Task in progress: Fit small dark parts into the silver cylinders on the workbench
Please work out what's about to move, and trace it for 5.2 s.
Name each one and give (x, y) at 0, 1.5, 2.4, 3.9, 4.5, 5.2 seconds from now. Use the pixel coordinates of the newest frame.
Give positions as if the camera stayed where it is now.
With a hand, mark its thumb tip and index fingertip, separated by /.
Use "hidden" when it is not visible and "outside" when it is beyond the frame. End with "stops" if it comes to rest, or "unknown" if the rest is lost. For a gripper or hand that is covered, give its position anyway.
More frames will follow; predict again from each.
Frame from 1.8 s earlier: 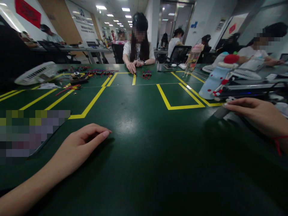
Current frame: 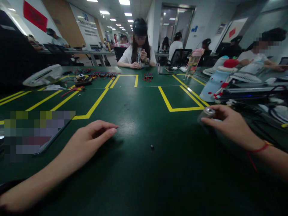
silver metal cylinder: (206, 116) (222, 115) (216, 112) (163, 140) (228, 114) (226, 115)
left hand: (116, 130)/(117, 129) (110, 130)/(110, 133) (112, 131)/(111, 135) (157, 148)/(157, 145) (121, 130)/(121, 132) (121, 131)/(120, 132)
right hand: (201, 120)/(206, 111) (229, 109)/(231, 108) (216, 115)/(221, 106) (163, 150)/(159, 135) (219, 115)/(232, 103) (227, 105)/(227, 102)

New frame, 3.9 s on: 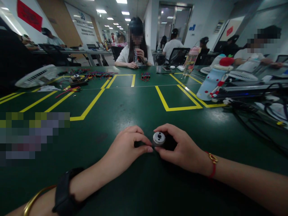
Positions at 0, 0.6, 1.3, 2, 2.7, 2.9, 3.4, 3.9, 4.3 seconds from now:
silver metal cylinder: (158, 140) (224, 112) (222, 114) (222, 114) (214, 110) (168, 132) (153, 143) (156, 142) (213, 114)
small dark ring-shaped part: (152, 146) (149, 145) hidden hidden hidden hidden (155, 137) (150, 147) (148, 146)
left hand: (152, 148)/(152, 146) (115, 132)/(115, 133) (115, 133)/(115, 133) (114, 134)/(114, 134) (116, 133)/(116, 134) (116, 133)/(116, 134) (151, 139)/(154, 136) (150, 148)/(150, 146) (113, 135)/(112, 134)
right hand: (158, 151)/(154, 135) (215, 114)/(228, 102) (223, 103)/(223, 101) (228, 107)/(232, 107) (215, 111)/(220, 104) (174, 136)/(172, 124) (155, 156)/(154, 132) (158, 151)/(155, 135) (208, 116)/(214, 108)

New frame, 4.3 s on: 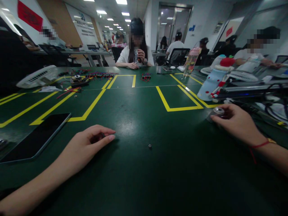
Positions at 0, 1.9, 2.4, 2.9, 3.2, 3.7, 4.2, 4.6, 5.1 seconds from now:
silver metal cylinder: (215, 115) (218, 115) (218, 115) (194, 120) (153, 142) (152, 143) (156, 139) (198, 114) (219, 113)
small dark ring-shaped part: (150, 146) hidden hidden hidden hidden (156, 136) (150, 144) stops
right hand: (210, 116)/(215, 109) (223, 110)/(224, 108) (226, 109)/(225, 106) (195, 124)/(195, 113) (153, 153)/(149, 135) (154, 154)/(150, 137) (159, 151)/(153, 134) (195, 119)/(197, 109) (159, 146)/(155, 133)

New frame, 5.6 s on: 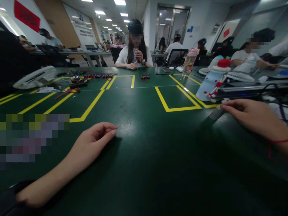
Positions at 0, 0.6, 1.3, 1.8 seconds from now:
silver metal cylinder: (216, 113) (216, 113) (190, 117) (152, 140)
small dark ring-shaped part: (221, 106) (220, 104) (187, 120) (153, 137)
left hand: (118, 132)/(116, 129) (117, 133)/(116, 130) (119, 133)/(118, 130) (136, 136)/(139, 130)
right hand: (221, 107)/(221, 107) (220, 107)/(223, 106) (192, 122)/(192, 110) (154, 153)/(151, 130)

